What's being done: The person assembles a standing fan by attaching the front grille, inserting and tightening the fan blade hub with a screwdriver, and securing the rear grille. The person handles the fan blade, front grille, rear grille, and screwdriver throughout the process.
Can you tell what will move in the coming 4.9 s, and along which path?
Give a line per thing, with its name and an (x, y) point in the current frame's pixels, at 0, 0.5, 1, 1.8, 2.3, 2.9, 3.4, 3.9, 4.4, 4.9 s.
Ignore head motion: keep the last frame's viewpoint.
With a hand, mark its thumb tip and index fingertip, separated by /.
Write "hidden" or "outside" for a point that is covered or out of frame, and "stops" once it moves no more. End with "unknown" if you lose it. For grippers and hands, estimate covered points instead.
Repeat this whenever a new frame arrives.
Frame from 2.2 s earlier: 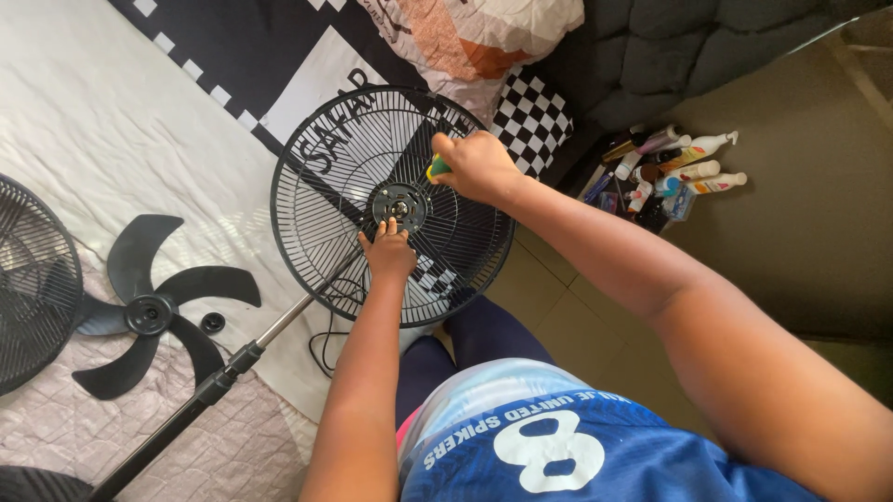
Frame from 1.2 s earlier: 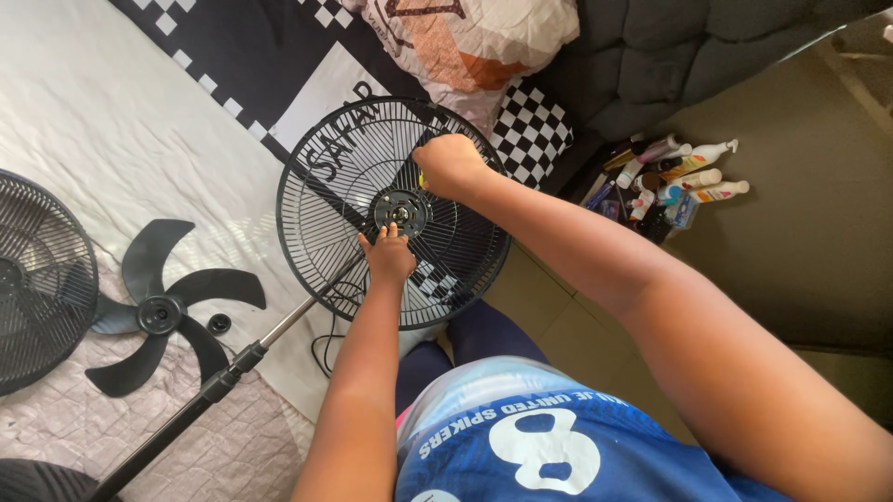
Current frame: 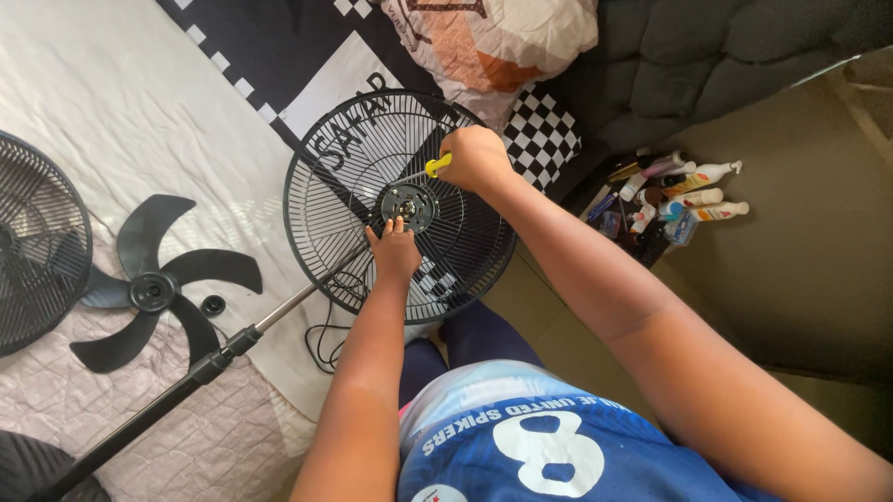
yellow and green screwdriver: (433, 169) (434, 180) (433, 179) (431, 177) (439, 179) (436, 179) (422, 172) (411, 165) stops
left hand: (403, 248)/(410, 234) (404, 248)/(410, 234) (403, 247)/(409, 233) (402, 220)/(386, 194) (405, 232)/(390, 192) (402, 232)/(391, 191) (409, 232)/(393, 197) (411, 249)/(411, 215) stops
right hand: (443, 172)/(449, 159) (443, 187)/(447, 169) (441, 187)/(447, 168) (439, 183)/(445, 166) (444, 184)/(453, 168) (444, 185)/(451, 167) (427, 173)/(444, 167) (400, 155)/(411, 145) (405, 176)/(402, 150) (413, 174)/(405, 158)

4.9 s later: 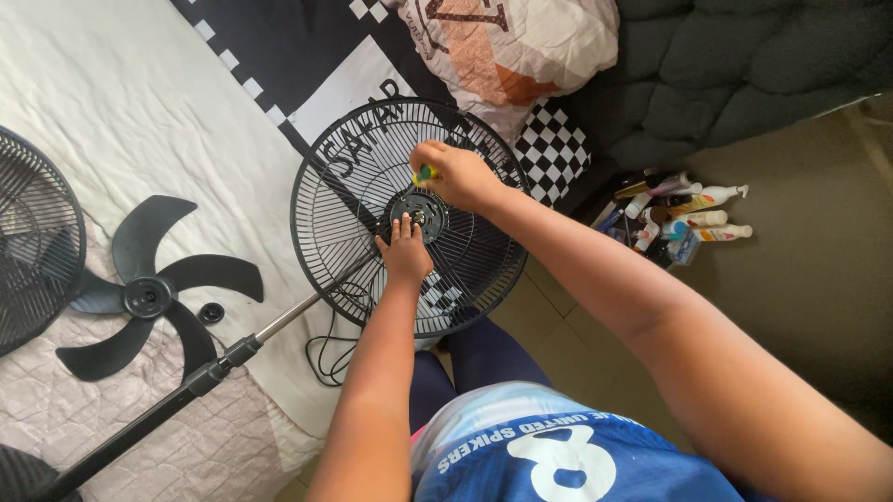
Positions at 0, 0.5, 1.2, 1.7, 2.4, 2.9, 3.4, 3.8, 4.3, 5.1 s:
right hand: (425, 183)/(417, 167) (414, 183)/(420, 155) (417, 178)/(425, 154) (429, 179)/(427, 160) (425, 178)/(431, 149) (423, 183)/(418, 151) stops

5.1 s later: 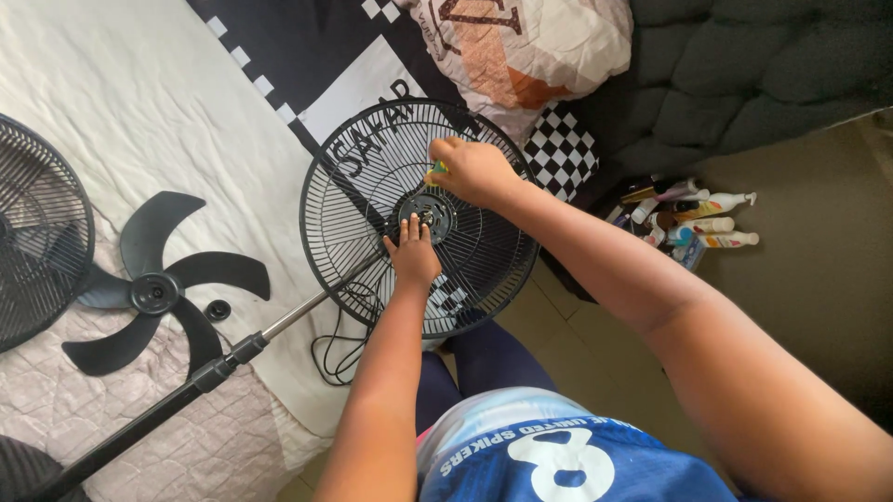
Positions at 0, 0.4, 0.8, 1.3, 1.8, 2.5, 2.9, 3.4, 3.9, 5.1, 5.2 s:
yellow and green screwdriver: (434, 174) (435, 178) (438, 175) (430, 179) (431, 180) hidden hidden (430, 186) (429, 183) (569, 212) (559, 221)
left hand: (422, 257)/(423, 224) (421, 259)/(423, 225) (423, 263)/(423, 226) (425, 263)/(423, 226) (423, 261)/(423, 223) (424, 258)/(423, 221) (424, 252)/(424, 221) (424, 250)/(425, 222) (425, 249)/(425, 220) (319, 249)/(334, 218) (298, 276)/(317, 239)
right hand: (433, 183)/(433, 161) (432, 183)/(435, 157) (432, 179)/(457, 149) (431, 188)/(425, 169) (433, 194)/(446, 163) (437, 179)/(438, 175) (434, 170)/(433, 167) (436, 168)/(435, 164) (437, 171)/(437, 164) (591, 230)/(563, 234) (579, 240)/(550, 244)

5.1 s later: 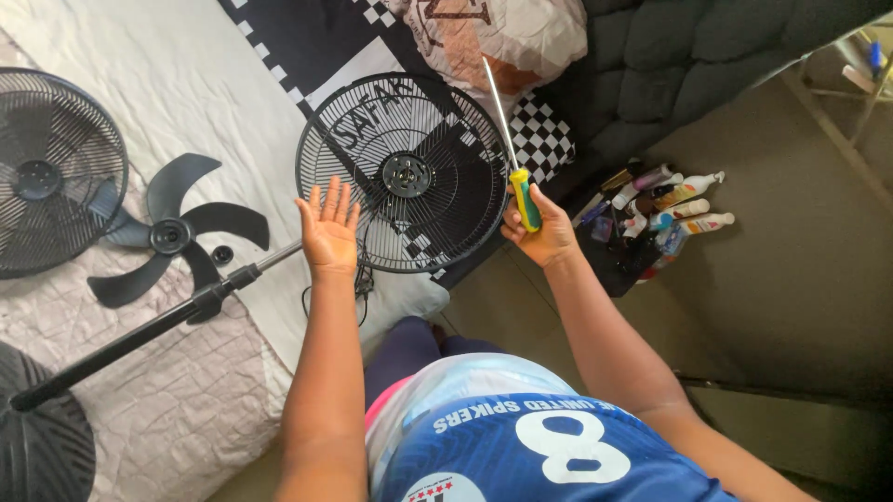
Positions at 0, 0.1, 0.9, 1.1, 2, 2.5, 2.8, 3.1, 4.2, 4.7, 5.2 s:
yellow and green screwdriver: (516, 170) (509, 181) (365, 209) (388, 187) (343, 203) (293, 209) stops
black five-blade fan propeller: (169, 236) (169, 236) (169, 236) (169, 236) (169, 236) (169, 236) (169, 236) (152, 240) (423, 120) (455, 148) (446, 156)
left hand: (295, 204)/(316, 186) (274, 223)/(299, 202) (203, 303)/(241, 261) (204, 289)/(245, 252) (186, 314)/(224, 276) (159, 309)/(193, 273) (147, 305)/(179, 271) (150, 305)/(180, 273) (363, 185)/(382, 187) (394, 185)/(399, 192) (390, 194)/(398, 201)
right hand: (536, 185)/(511, 190) (527, 197)/(502, 202) (371, 226)/(357, 215) (390, 207)/(379, 195) (352, 220)/(339, 217) (303, 223)/(310, 217) (304, 222)/(313, 211) (252, 235)/(251, 219) (454, 211)/(454, 204) (532, 189)/(523, 193) (457, 187)/(465, 183)

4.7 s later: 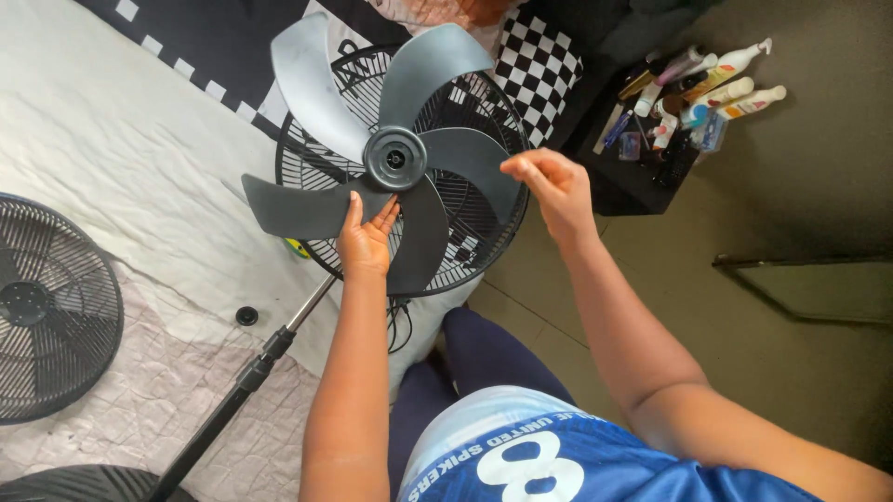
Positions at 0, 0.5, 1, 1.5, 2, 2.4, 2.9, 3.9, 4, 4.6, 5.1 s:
black five-blade fan propeller: (395, 158) (395, 177) (386, 177) (383, 172) (387, 178) (391, 180) (394, 185) (400, 189) (398, 187) (426, 157) (426, 157)
left hand: (352, 194)/(365, 190) (353, 203)/(368, 201) (347, 206)/(364, 203) (345, 205)/(363, 202) (357, 207)/(374, 206) (378, 217)/(380, 208) (381, 222)/(382, 212) (381, 219)/(384, 217) (374, 221)/(377, 216) (214, 313)/(169, 316) (252, 330)/(236, 326)
right hand: (518, 165)/(509, 169) (430, 167)/(440, 153) (411, 166)/(421, 158) (412, 158)/(416, 146) (414, 165)/(418, 155) (423, 171)/(425, 155) (419, 177)/(421, 160) (417, 182)/(424, 163) (418, 180)/(422, 160) (398, 326)/(403, 316) (318, 314)/(319, 307)

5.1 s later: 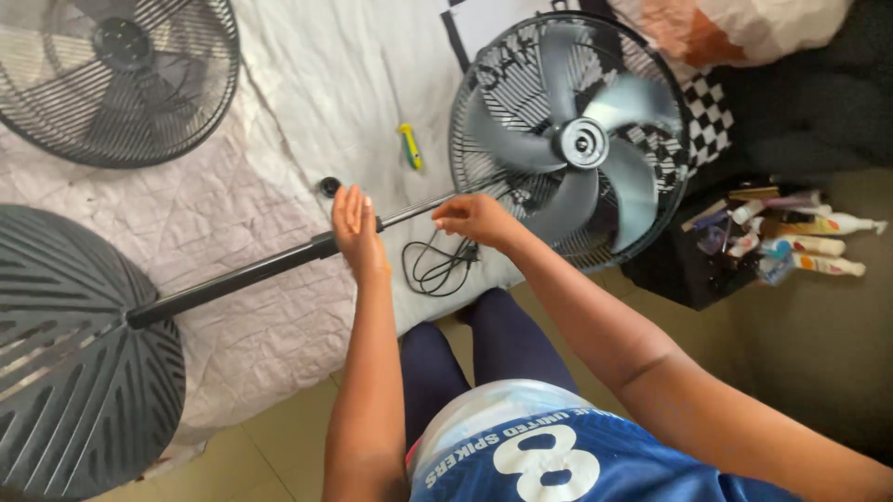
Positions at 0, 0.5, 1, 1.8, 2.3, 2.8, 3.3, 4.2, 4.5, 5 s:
black five-blade fan propeller: (583, 144) (583, 144) (583, 144) (583, 144) (583, 144) (609, 158) (607, 160) (615, 162) stops
small round black cap nut: (329, 187) (340, 184) (343, 169) (629, 237) (664, 165) (651, 160) (643, 163) (665, 159) (670, 161) (662, 159)
right hand: (439, 225)/(436, 219) (357, 204)/(341, 175) (349, 190)/(348, 163) (606, 245)/(617, 223) (639, 178)/(653, 153) (629, 175)/(637, 150) (635, 171)/(626, 153) (651, 173)/(649, 134) (664, 175)/(662, 128) (644, 170)/(660, 146)

